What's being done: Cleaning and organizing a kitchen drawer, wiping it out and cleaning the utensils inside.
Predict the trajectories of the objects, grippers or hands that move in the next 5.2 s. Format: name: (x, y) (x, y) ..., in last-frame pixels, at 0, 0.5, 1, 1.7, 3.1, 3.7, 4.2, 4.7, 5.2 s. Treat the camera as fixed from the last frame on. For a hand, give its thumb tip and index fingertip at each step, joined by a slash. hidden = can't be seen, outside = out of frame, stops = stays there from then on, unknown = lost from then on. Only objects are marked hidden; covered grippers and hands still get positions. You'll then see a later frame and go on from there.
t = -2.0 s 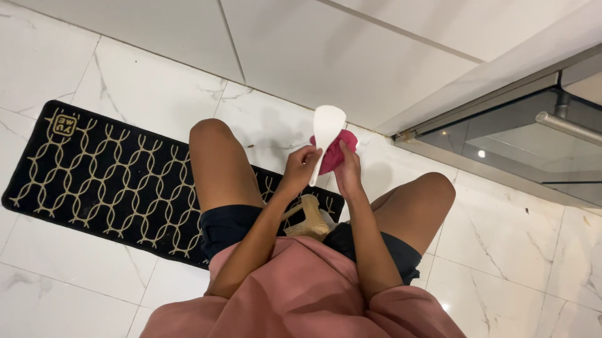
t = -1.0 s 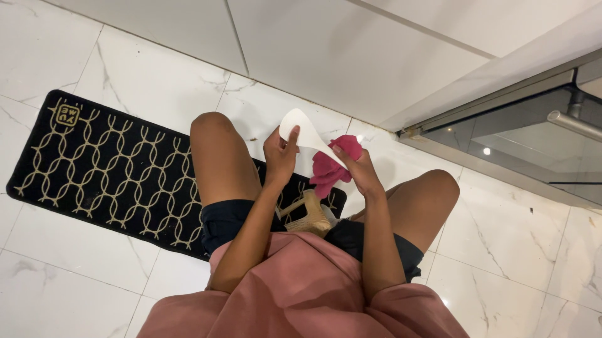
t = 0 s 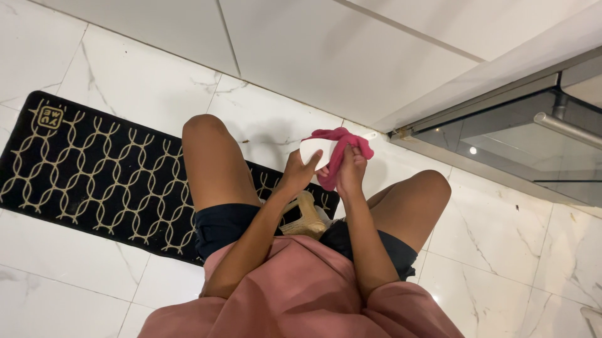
white plastic rice paddle: (319, 150) (318, 151) (322, 155) (328, 153) (328, 144) (354, 138) (342, 144) (330, 131) (343, 152)
pink cleaning cloth: (342, 150) (343, 146) (364, 148) (357, 157) (338, 156) (344, 156) (357, 153) (344, 158) (354, 157)
left hand: (321, 151)/(325, 155) (324, 154)/(328, 157) (315, 156)/(322, 157) (324, 154)/(328, 156) (332, 163)/(331, 175) (334, 178)/(328, 190) (325, 157)/(337, 174) (321, 154)/(325, 152) (334, 174)/(334, 170)
right hand: (348, 145)/(342, 142) (341, 150)/(335, 150) (368, 141)/(355, 144) (363, 144)/(354, 144) (343, 153)/(335, 149) (359, 145)/(352, 142) (364, 146)/(357, 144) (348, 154)/(337, 151) (363, 150)/(356, 145)

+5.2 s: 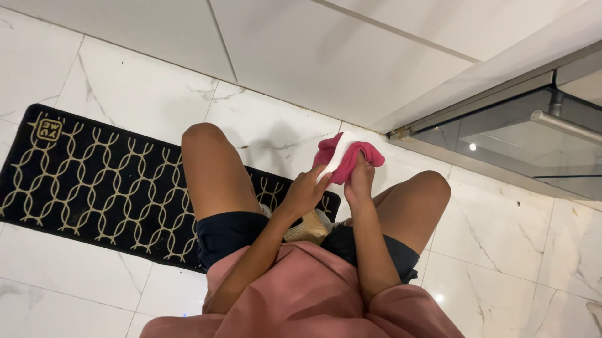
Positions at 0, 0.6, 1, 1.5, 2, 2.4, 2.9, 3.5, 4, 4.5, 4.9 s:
white plastic rice paddle: (340, 152) (316, 168) (334, 147) outside outside outside (426, 13) (276, 130) hidden outside outside
pink cleaning cloth: (351, 157) (321, 158) (396, 147) (368, 145) (374, 145) (375, 143) (351, 148) hidden hidden hidden hidden
white kitchen drawer: (442, 22) (442, 22) (442, 22) (442, 22) outside outside (372, 87) (321, 140) (321, 150) stops
left hand: (330, 174)/(331, 170) (320, 170)/(322, 168) (314, 168)/(315, 171) outside outside outside (319, 72)/(328, 83) (266, 174)/(278, 171) outside (186, 47)/(177, 53) (169, 59)/(152, 69)
right hand: (359, 149)/(352, 145) (329, 160)/(323, 160) (411, 143)/(403, 137) (403, 143)/(393, 134) (398, 141)/(385, 136) (400, 140)/(388, 131) (373, 137)/(362, 125) unknown

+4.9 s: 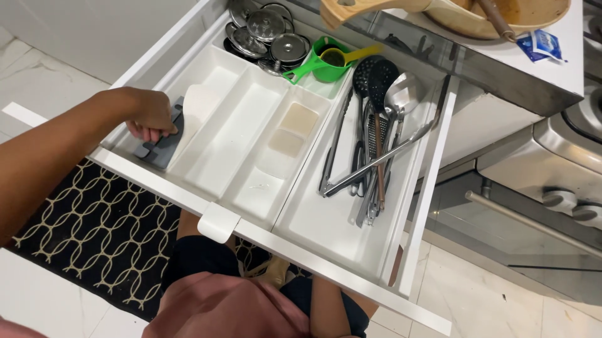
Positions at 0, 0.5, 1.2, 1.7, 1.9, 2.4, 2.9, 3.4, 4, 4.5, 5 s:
pink cleaning cloth: hidden hidden hidden hidden hidden (322, 217) (331, 224) (326, 226) (310, 235) (312, 228) (312, 227)
white kitchen drawer: (224, 223) (224, 223) (224, 223) (224, 223) (239, 223) (282, 175) (300, 139) (279, 189) (340, 145) stops
clear plastic container lid: (279, 153) (279, 153) (276, 167) (211, 87) (220, 123) (277, 76) (295, 41) (272, 96) (274, 79) (251, 184) (272, 152)
left hand: (176, 132)/(161, 138) (282, 151)/(300, 122) (297, 161)/(299, 149) (179, 103)/(180, 104) (209, 146)/(203, 143) (270, 88)/(266, 86) (302, 61)/(277, 85) (284, 107)/(256, 123) (264, 87)/(248, 124) (228, 187)/(239, 208) (263, 158)/(277, 178)

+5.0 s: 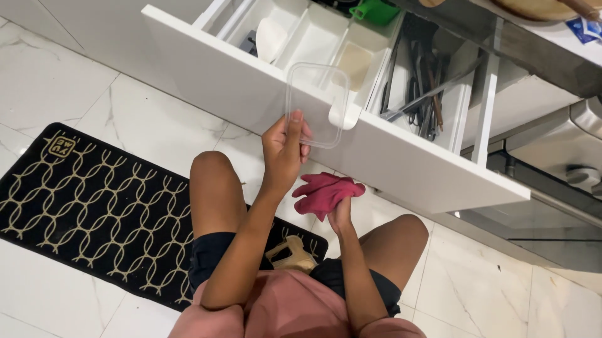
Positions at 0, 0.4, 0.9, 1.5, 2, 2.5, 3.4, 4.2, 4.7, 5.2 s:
pink cleaning cloth: (326, 193) (341, 192) (345, 197) (343, 193) (331, 191) (333, 191) (334, 187) (337, 184) (330, 184) (331, 185)
clear plastic container lid: (316, 104) (321, 172) (332, 182) (326, 183) (319, 178) (317, 177) (325, 175) (325, 181) stops
left hand: (296, 115)/(306, 138) (312, 173)/(314, 188) (325, 185)/(322, 196) (319, 177)/(321, 181) (312, 176)/(312, 179) (311, 178)/(311, 185) (315, 184)/(316, 181) (316, 189)/(322, 172) (306, 177)/(312, 166) (311, 185)/(313, 181)
right hand: (352, 176)/(316, 173) (353, 187)/(335, 182) (344, 195)/(337, 192) (343, 192)/(338, 188) (332, 186)/(326, 188) (337, 183)/(330, 181) (329, 187)/(323, 186) (339, 183)/(337, 177) (329, 186)/(326, 177) (330, 185)/(329, 176)

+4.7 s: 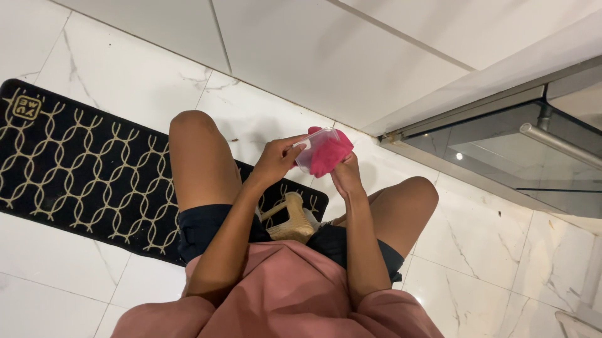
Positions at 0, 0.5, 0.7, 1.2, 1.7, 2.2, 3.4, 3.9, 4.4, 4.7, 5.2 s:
pink cleaning cloth: (328, 151) (330, 152) (332, 152) (326, 158) (325, 158) (319, 163) (327, 158) (332, 157) (322, 153) stops
clear plastic container lid: (317, 148) (319, 146) (322, 145) (316, 141) (316, 138) (313, 143) (331, 140) (336, 139) (319, 131) (317, 122) (351, 145)
left hand: (302, 147)/(307, 133) (308, 154)/(309, 150) (310, 153)/(311, 155) (305, 148)/(309, 147) (307, 147)/(310, 146) (301, 144)/(306, 142) (308, 147)/(314, 144) (319, 148)/(320, 144) (314, 148)/(313, 146) (311, 140)/(312, 140) (330, 155)/(340, 154)
right hand: (327, 153)/(324, 143) (328, 153)/(327, 142) (337, 149)/(333, 144) (333, 149)/(328, 145) (336, 145)/(330, 142) (332, 153)/(327, 149) (332, 153)/(329, 150) (342, 150)/(338, 143) (333, 156)/(329, 146) (330, 164)/(327, 140) (334, 159)/(327, 169)

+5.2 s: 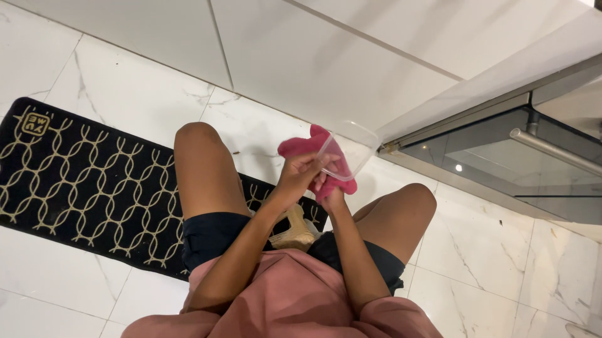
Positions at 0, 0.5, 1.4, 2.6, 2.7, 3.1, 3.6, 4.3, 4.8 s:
pink cleaning cloth: (318, 158) (330, 166) (334, 164) (321, 169) (326, 164) (317, 170) (324, 173) (318, 170) (325, 173)
clear plastic container lid: (346, 150) (311, 146) (321, 154) (314, 146) (317, 147) (314, 152) (334, 140) (325, 147) (329, 149)
left hand: (326, 160)/(336, 159) (296, 144)/(302, 150) (317, 164)/(317, 169) (310, 154)/(307, 163) (309, 152)/(307, 157) (307, 153)/(306, 158) (316, 157)/(318, 161) (304, 150)/(309, 150) (320, 169)/(320, 165)
right hand: (331, 167)/(325, 177) (334, 168)/(328, 157) (343, 154)/(334, 157) (335, 163)/(329, 150) (330, 162)/(328, 149) (325, 171)/(322, 157) (338, 158)/(334, 150) (330, 161)/(323, 159) (335, 159)/(331, 156)

